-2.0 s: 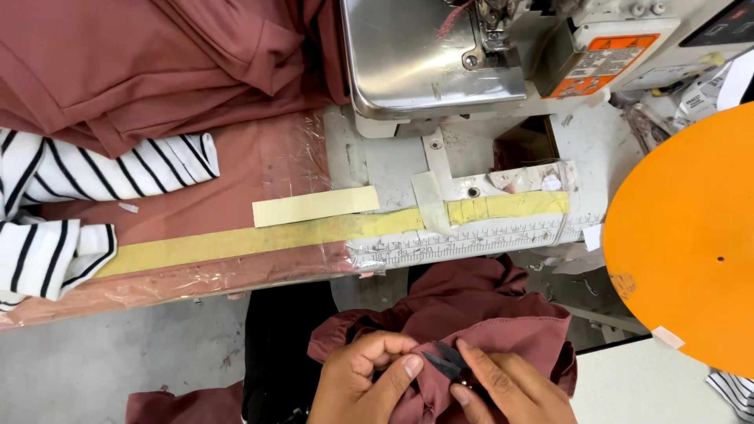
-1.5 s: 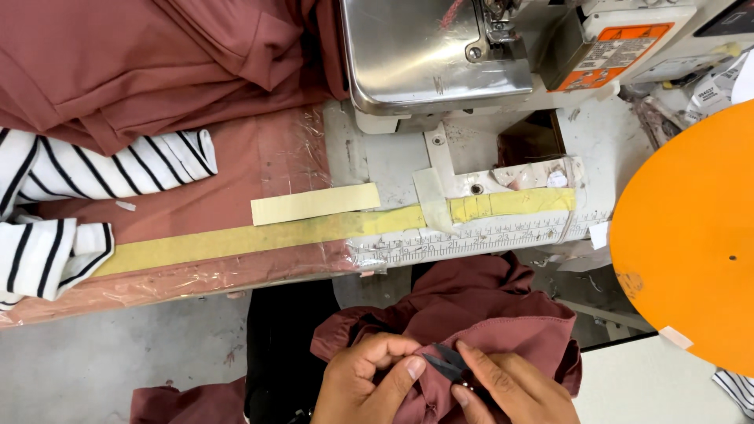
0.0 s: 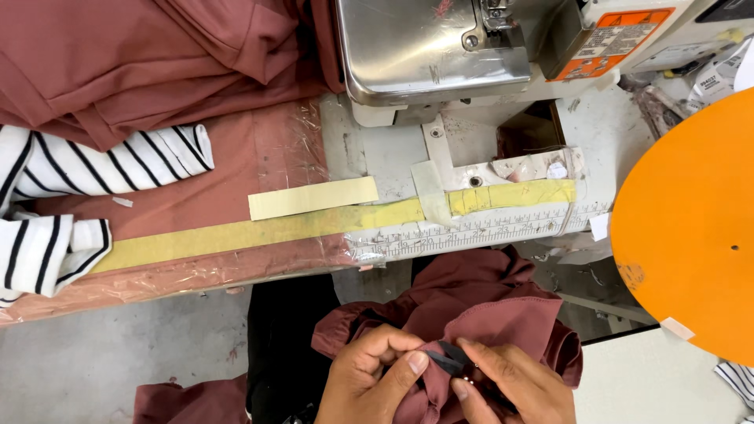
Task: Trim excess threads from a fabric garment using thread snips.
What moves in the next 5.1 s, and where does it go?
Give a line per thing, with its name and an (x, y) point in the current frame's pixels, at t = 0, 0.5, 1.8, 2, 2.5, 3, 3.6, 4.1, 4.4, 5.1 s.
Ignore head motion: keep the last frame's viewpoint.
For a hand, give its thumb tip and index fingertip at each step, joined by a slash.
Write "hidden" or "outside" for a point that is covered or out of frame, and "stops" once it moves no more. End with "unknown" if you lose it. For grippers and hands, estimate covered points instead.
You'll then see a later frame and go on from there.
black thread snips: (464, 369) (464, 368) (456, 361) (465, 352) (462, 361) stops
left hand: (419, 361)/(423, 356) (419, 363)/(424, 358) (424, 368)/(435, 366) (418, 360)/(430, 350) (416, 362)/(423, 343) (416, 366)/(424, 348) (418, 365)/(431, 354) stops
right hand: (456, 390)/(462, 346) (454, 391)/(455, 346) (459, 384)/(448, 344) (465, 380)/(457, 338) (455, 385)/(457, 340) (451, 389)/(454, 343) (453, 387)/(448, 348) (451, 385)/(447, 346) (451, 388)/(447, 349) (464, 387)/(457, 350)

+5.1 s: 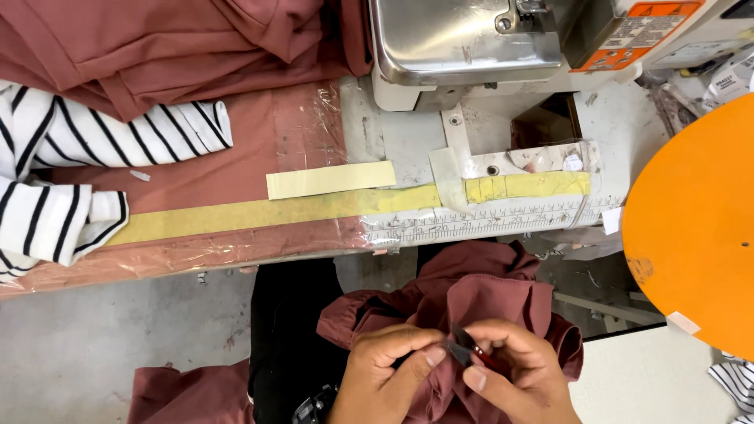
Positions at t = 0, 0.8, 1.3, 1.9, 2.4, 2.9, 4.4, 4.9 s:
maroon garment: (465, 306) (471, 310) (470, 298) (497, 306) (502, 328) (511, 326) (519, 336) (525, 341)
black thread snips: (465, 351) (559, 319) (525, 364) (524, 375) hidden hidden hidden hidden
left hand: (437, 355)/(445, 344) (449, 349)/(453, 335) (455, 352)/(459, 341) (484, 326)/(479, 309) (479, 321)/(472, 311) (479, 310)/(470, 297) (491, 302)/(495, 291) (493, 296)/(492, 284)
right hand: (470, 377)/(464, 340) (527, 325)/(505, 316) (500, 360)/(484, 332) (485, 394)/(472, 388) (471, 414)/(471, 411) unknown

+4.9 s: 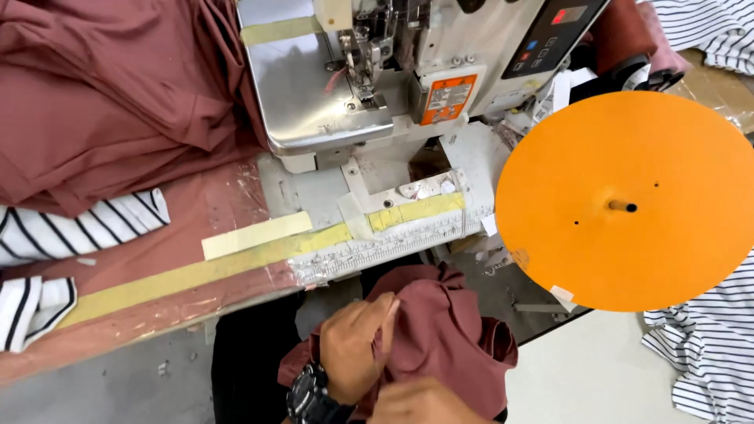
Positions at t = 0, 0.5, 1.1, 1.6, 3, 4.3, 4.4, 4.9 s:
maroon garment: (424, 336) (415, 344) (423, 338) (420, 339) (385, 344) (385, 333) (383, 331) (378, 334)
left hand: (394, 305)/(390, 295) (375, 290)/(367, 296) (377, 315)/(360, 306) (358, 330)/(342, 325) (356, 358)/(357, 348) (366, 373)/(372, 360) (365, 374)/(370, 358) (365, 379)/(369, 365)
right hand: outside outside (569, 327)/(579, 307) (576, 321)/(581, 306) (401, 350)/(411, 356) (416, 393)/(409, 341) (410, 390)/(403, 352) (406, 389)/(398, 346)

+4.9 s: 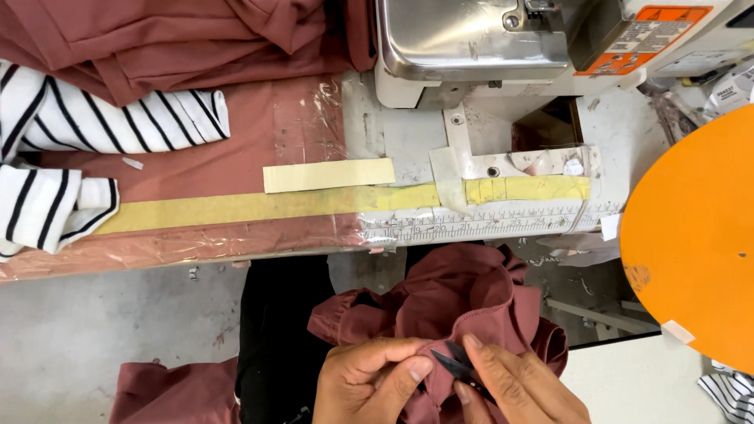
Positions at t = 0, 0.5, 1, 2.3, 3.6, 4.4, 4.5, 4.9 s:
black thread snips: (463, 370) (457, 371) (459, 371) (476, 378) (470, 374) (469, 373) stops
left hand: (425, 367)/(433, 352) (420, 371)/(427, 356) (434, 381)/(438, 366) (424, 362)/(435, 348) (424, 370)/(430, 356) (428, 377)/(435, 359) (428, 376)/(435, 362) (431, 371)/(440, 357)
right hand: (460, 383)/(468, 337) (449, 390)/(455, 341) (460, 401)/(445, 348) (458, 403)/(468, 345) (452, 390)/(470, 343) (452, 390)/(468, 342) (450, 390)/(466, 342) (455, 398)/(454, 344)

